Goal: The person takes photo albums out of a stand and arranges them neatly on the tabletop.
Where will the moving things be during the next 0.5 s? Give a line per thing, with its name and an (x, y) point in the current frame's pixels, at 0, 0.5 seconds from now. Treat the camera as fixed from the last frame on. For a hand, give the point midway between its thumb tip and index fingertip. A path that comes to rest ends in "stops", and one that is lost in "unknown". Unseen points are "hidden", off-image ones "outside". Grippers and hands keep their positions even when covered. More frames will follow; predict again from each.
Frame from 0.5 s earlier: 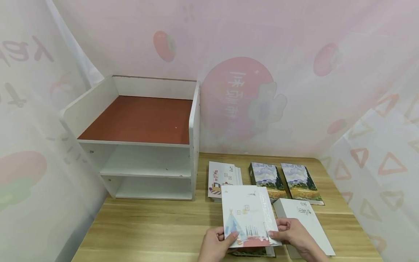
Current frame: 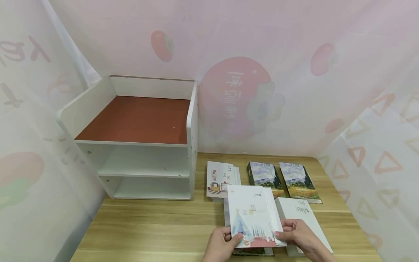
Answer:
stack of white illustrated photo albums: (255, 216) (263, 218)
right hand: (266, 228) (274, 231)

